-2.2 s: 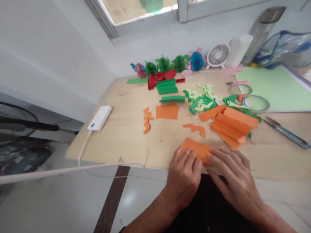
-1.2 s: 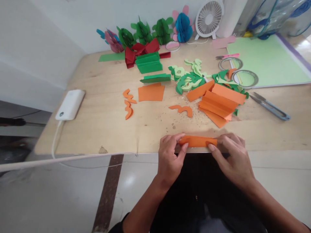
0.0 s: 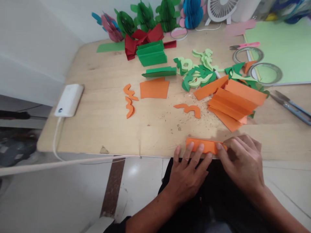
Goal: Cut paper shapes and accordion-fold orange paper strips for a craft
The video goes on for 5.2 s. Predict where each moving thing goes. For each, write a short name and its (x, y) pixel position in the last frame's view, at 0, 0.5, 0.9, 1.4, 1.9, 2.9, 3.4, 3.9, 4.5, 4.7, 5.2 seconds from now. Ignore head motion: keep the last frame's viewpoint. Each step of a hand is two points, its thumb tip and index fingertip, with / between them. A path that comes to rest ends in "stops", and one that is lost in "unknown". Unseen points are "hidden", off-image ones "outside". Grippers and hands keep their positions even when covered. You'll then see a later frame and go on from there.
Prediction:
left hand: (206, 170)/(210, 156) (205, 169)/(210, 155) (204, 169)/(210, 155) (204, 167)/(211, 154) (203, 166)/(209, 153) (205, 166)/(208, 152) (205, 166)/(208, 152) (204, 166)/(208, 152) (204, 165)/(206, 150) (203, 165)/(206, 150) (202, 163)/(209, 149)

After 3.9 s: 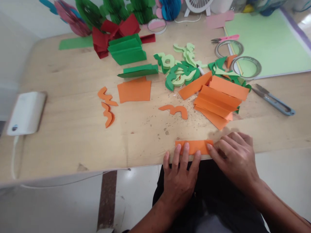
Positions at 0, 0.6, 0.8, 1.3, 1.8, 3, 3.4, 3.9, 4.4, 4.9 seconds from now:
orange paper strip: (194, 147) (195, 147) (195, 147) (195, 147) (196, 147) (195, 147) (195, 150) (202, 148) (221, 116) (221, 116)
left hand: (196, 167)/(198, 153) (197, 166)/(197, 152) (195, 166)/(197, 152) (194, 164)/(199, 151) (194, 164)/(199, 151) (173, 167)/(176, 152) (167, 175)/(168, 159) (166, 171)/(167, 155) (144, 108)/(145, 99) (136, 102)/(140, 104)
right hand: (209, 143)/(219, 156) (209, 142)/(219, 157) (209, 143)/(219, 156) (209, 142)/(220, 156) (218, 149)/(221, 155) (209, 165)/(203, 152) (199, 151)/(203, 145) (211, 146)/(211, 143) (216, 140)/(217, 132) (209, 151)/(202, 143)

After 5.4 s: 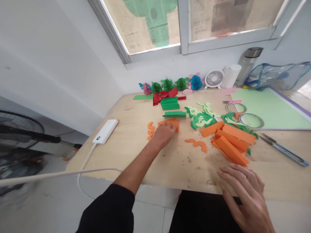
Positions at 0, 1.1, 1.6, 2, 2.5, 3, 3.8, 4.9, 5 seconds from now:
orange paper strip: (231, 151) (232, 146) (233, 146) (231, 144) hidden hidden hidden hidden hidden
stack of orange paper rectangles: (169, 125) (170, 123) (170, 122) (170, 128) (187, 166) (190, 166) (190, 164) (177, 154) (177, 154)
pile of folded orange strips: (232, 136) (232, 137) (233, 134) (231, 133) (230, 129) (229, 133) stops
orange paper strip: hidden hidden hidden hidden hidden hidden (191, 178) (214, 175) (214, 176)
left hand: (167, 133)/(173, 131) (167, 130)/(170, 130) (167, 130)/(171, 124) (166, 136)/(171, 126) (186, 180)/(194, 174) (194, 182)/(197, 177) (187, 176)/(191, 174) (203, 185)/(206, 179) (203, 183)/(207, 183)
right hand: (224, 184)/(219, 175) (221, 164)/(218, 153) (222, 162)/(219, 152) (222, 160)/(219, 150) (231, 149)/(226, 145) (209, 183)/(204, 171) (209, 173)/(206, 175) (233, 188)/(228, 186) (233, 187)/(230, 188)

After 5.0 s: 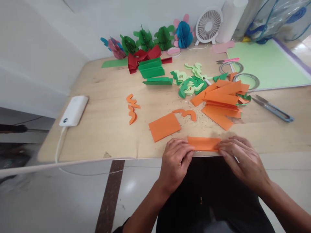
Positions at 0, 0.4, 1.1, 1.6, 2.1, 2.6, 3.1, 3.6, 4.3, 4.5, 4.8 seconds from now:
left hand: (192, 151)/(197, 151) (191, 147)/(193, 147) (197, 159)/(202, 150) (206, 168)/(208, 153) (206, 167)/(208, 153) (205, 166)/(208, 152) stops
right hand: (222, 151)/(218, 152) (216, 147)/(217, 147) (217, 143)/(214, 140) (216, 145)/(213, 139) (215, 144)/(213, 140) (214, 144)/(213, 140) (215, 143)/(212, 140) (214, 141)/(213, 141) (213, 151)/(207, 145) (216, 155)/(209, 146) (224, 159)/(217, 150)

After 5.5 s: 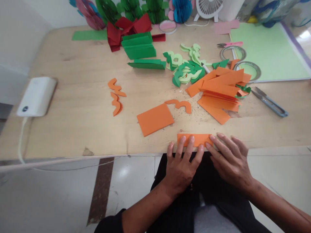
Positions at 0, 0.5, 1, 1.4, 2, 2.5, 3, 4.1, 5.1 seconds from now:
orange paper strip: (195, 140) (194, 139) (197, 140) (193, 140) (206, 122) (222, 104) stops
left hand: (197, 158)/(202, 147) (178, 158)/(182, 145) (187, 160)/(190, 145) (167, 147)/(169, 132) (171, 143)/(176, 132) (156, 131)/(158, 125) (154, 129)/(155, 129) (153, 129)/(155, 130) (177, 152)/(183, 147)
right hand: (214, 155)/(206, 145) (215, 155)/(207, 146) (211, 150)/(208, 138) (201, 140)/(204, 138) (214, 128)/(215, 131) (200, 132)/(197, 130) (167, 126)/(164, 121) (167, 120)/(166, 124) (209, 153)/(200, 154)

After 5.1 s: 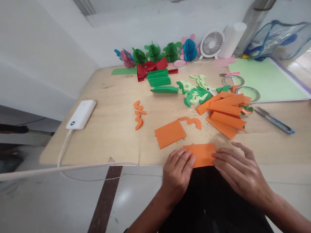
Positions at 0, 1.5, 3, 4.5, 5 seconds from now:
orange paper strip: (200, 155) (206, 147) stops
left hand: (190, 163)/(196, 158) (208, 171)/(209, 153) (209, 171)/(209, 152) (208, 170)/(209, 152) (207, 169)/(211, 154)
right hand: (220, 164)/(212, 165) (215, 149)/(219, 153) (213, 146)/(215, 147) (215, 146)/(215, 144) (219, 145)/(219, 144)

